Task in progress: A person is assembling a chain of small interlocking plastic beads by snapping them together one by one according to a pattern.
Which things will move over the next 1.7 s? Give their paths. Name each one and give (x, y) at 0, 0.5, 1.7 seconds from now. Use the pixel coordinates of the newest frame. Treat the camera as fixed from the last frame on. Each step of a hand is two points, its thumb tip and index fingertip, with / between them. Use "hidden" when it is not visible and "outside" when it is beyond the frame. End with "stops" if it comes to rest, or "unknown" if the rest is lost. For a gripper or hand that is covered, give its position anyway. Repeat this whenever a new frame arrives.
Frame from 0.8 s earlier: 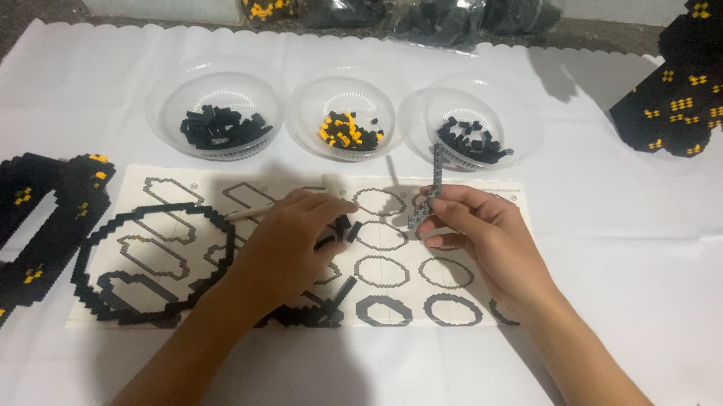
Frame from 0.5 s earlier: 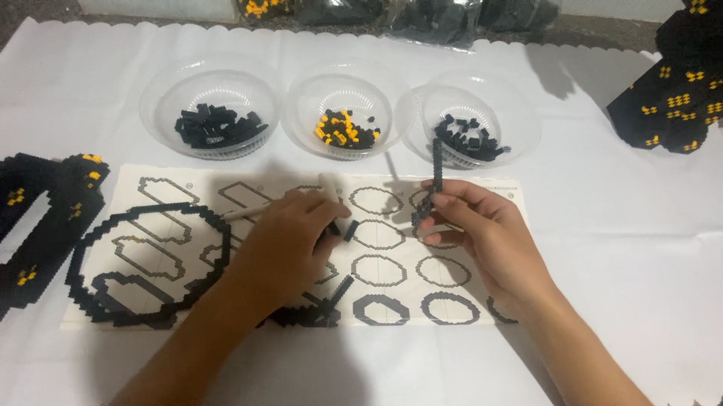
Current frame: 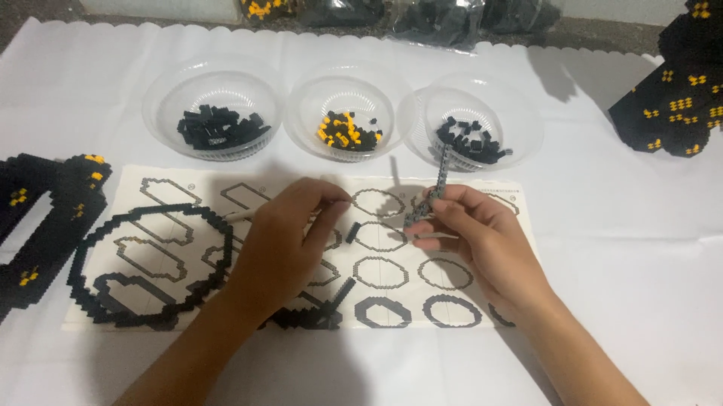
left hand: (344, 207)/(345, 203) (351, 206)/(355, 228) (369, 229)/(375, 214)
right hand: (436, 205)/(434, 207) (430, 210)/(421, 199) (419, 226)/(422, 218)

